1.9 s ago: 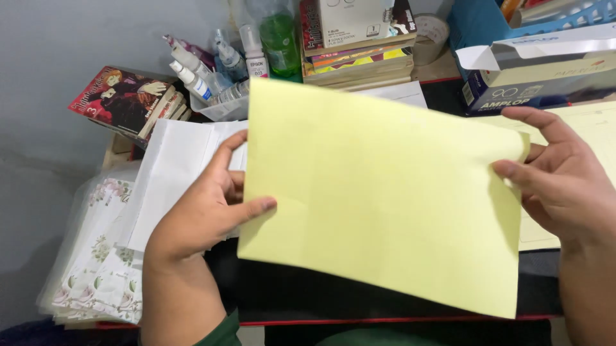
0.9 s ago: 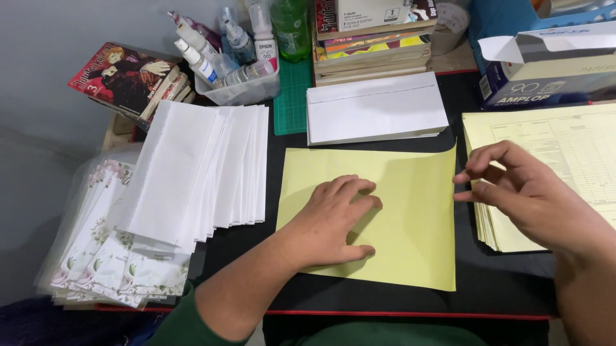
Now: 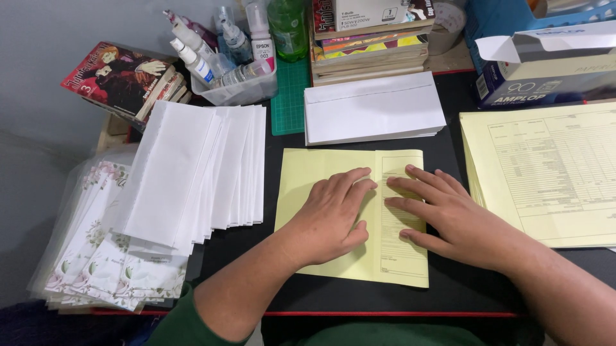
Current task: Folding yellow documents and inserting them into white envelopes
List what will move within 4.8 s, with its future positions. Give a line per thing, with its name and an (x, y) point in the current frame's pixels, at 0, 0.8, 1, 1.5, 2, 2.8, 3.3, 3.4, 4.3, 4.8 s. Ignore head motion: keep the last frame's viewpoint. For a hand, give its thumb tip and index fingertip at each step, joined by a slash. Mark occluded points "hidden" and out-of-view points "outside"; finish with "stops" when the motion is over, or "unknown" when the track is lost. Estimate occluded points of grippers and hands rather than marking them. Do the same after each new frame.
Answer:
yellow printed document: (352, 216) (353, 216) (353, 215) (352, 213) (355, 216) (365, 215) (385, 222) (386, 223) (404, 226) (385, 223)
left hand: (366, 225)/(372, 187) (382, 247)/(382, 181) (382, 247)/(381, 180) (382, 260)/(382, 180) (381, 263)/(382, 176) (147, 203)/(221, 129) (400, 279)/(413, 203) (401, 271)/(410, 196) (374, 246)/(369, 189) (375, 240)/(377, 184)
right hand: (401, 236)/(384, 204) (429, 204)/(417, 169) (449, 225)/(420, 191) (469, 303)/(433, 292) (414, 224)/(422, 177) (447, 255)/(439, 244) (451, 266)/(435, 253) (454, 265)/(437, 252) (466, 226)/(465, 226) (432, 215)/(431, 187)

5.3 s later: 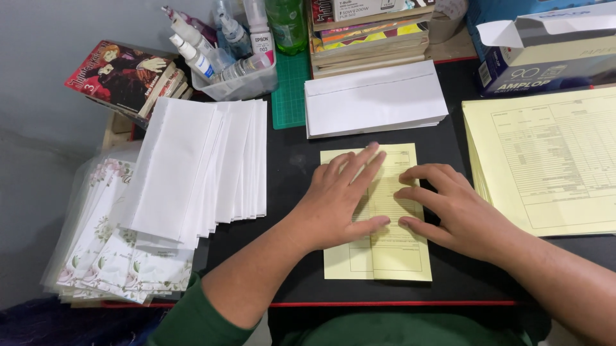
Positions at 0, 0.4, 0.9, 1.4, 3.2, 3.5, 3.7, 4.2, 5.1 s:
left hand: (387, 220)/(381, 157) (388, 245)/(379, 164) (383, 283)/(384, 164) (382, 285)/(386, 163) (386, 282)/(387, 156) (386, 286)/(389, 154) (391, 281)/(382, 158) (396, 269)/(379, 159) (383, 206)/(355, 131)
right hand: (402, 223)/(398, 199) (410, 237)/(404, 170) (423, 274)/(402, 168) (422, 273)/(399, 164) unknown

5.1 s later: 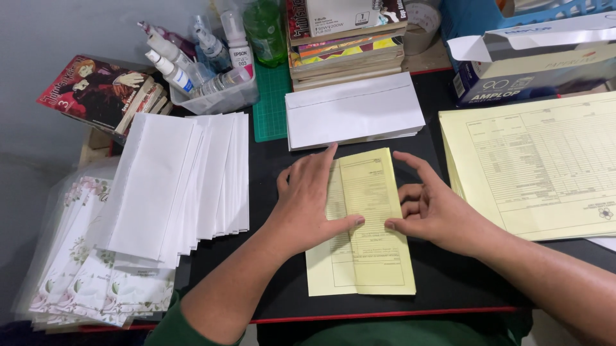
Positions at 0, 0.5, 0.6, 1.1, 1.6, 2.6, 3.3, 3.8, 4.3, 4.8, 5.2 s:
yellow printed document: (361, 223) (371, 228) (360, 226) (357, 224) (364, 225) (367, 234) (385, 230) stops
left hand: (362, 219)/(332, 144) (298, 174)/(313, 150) (312, 174)/(313, 163) (326, 202)/(296, 146) (334, 203)/(308, 143) (336, 201)/(351, 186) (396, 235)/(391, 176) (373, 243)/(370, 173) (366, 293)/(373, 175) (374, 240)/(366, 161) (366, 296)/(375, 175)
right hand: (391, 229)/(395, 154) (404, 227)/(414, 226) (401, 222)/(404, 228) (404, 222)/(399, 229) (387, 217)/(381, 173) (394, 238)/(382, 193) (397, 226)/(395, 195) (398, 236)/(397, 198) (399, 237)/(395, 197) (398, 237)/(395, 197) (392, 226)/(396, 168)

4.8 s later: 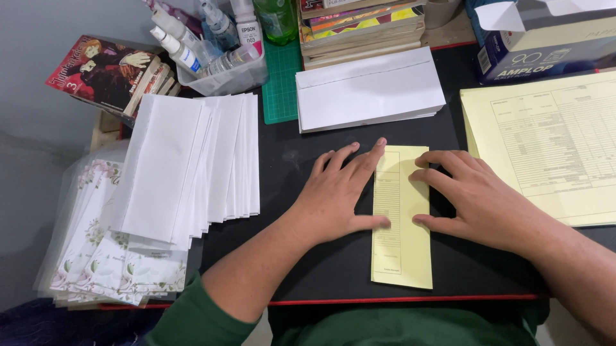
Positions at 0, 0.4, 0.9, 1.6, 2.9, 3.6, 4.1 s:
yellow printed document: (401, 215) (401, 215) (403, 218) (394, 161) (488, 114) (489, 152) (482, 108)
white envelope: (370, 88) (370, 88) (370, 88) (370, 88) (369, 94) (376, 190) (369, 189)
left hand: (389, 225)/(383, 142) (380, 281)/(391, 157) (398, 259)/(384, 143) (379, 162)/(367, 145) (313, 131)/(329, 145) (353, 189)/(351, 152) (333, 165)/(349, 142)
right hand: (414, 222)/(412, 180) (409, 210)/(414, 150) (414, 183)/(413, 136) (422, 187)/(435, 113) (490, 144)/(493, 116) (524, 145)/(513, 142) (497, 141)/(521, 104)

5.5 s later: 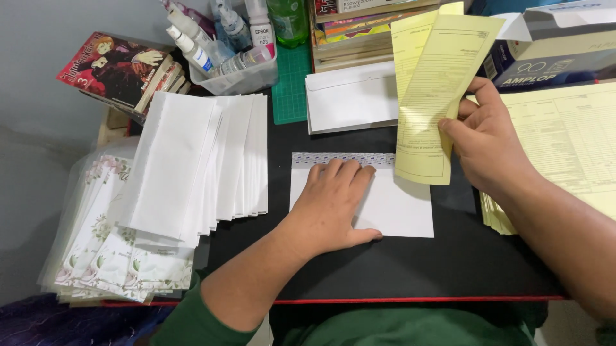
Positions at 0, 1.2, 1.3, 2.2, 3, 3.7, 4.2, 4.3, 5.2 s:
yellow printed document: (433, 96) (423, 125) (416, 136) (413, 157) (424, 120) (434, 147) (435, 151) (433, 152) (414, 153)
white envelope: (363, 197) (386, 197) (388, 200) (398, 203) (362, 156) (370, 164) (373, 167) (374, 167) (365, 161)
left hand: (382, 238)/(370, 173) (377, 232)/(413, 191) (377, 230)/(416, 193) (375, 232)/(424, 198) (356, 153)/(359, 138) (366, 171)/(373, 158) (370, 182)/(374, 166) (370, 183)/(373, 168) (366, 166)/(369, 147)
right hand: (442, 119)/(449, 89) (454, 140)/(434, 114) (445, 156)/(425, 125) (431, 176)/(426, 165) (435, 157)/(433, 127) (436, 152)/(422, 147) (438, 150)/(428, 150) (436, 152)/(427, 149) (432, 164)/(428, 156)

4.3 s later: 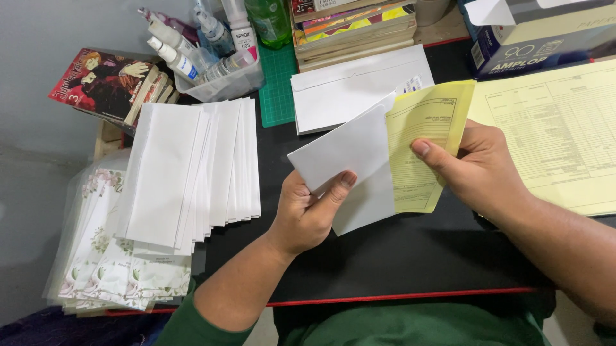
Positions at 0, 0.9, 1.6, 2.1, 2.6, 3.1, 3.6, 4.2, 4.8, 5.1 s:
yellow printed document: (418, 145) (396, 148) hidden hidden hidden hidden hidden hidden hidden hidden
white envelope: (352, 165) (344, 160) (354, 164) (343, 156) (349, 161) (403, 196) (360, 185) (170, 174) (175, 177) (179, 176)
left hand: (351, 181)/(354, 166) (345, 164)/(349, 144) (359, 169)/(364, 147) (342, 154)/(345, 136) (337, 152)/(331, 128) (369, 190)/(317, 124) (344, 232)/(331, 169) (191, 165)/(139, 173) (204, 135)/(163, 117) (208, 137)/(169, 118)
right hand: (420, 144)/(412, 142) (414, 157)/(411, 150) (402, 181)/(389, 152) (413, 154)/(420, 116) (395, 168)/(383, 168) (407, 181)/(398, 141) (425, 143)/(404, 133) (422, 143)/(398, 135) (407, 170)/(383, 152) (406, 177)/(382, 158)

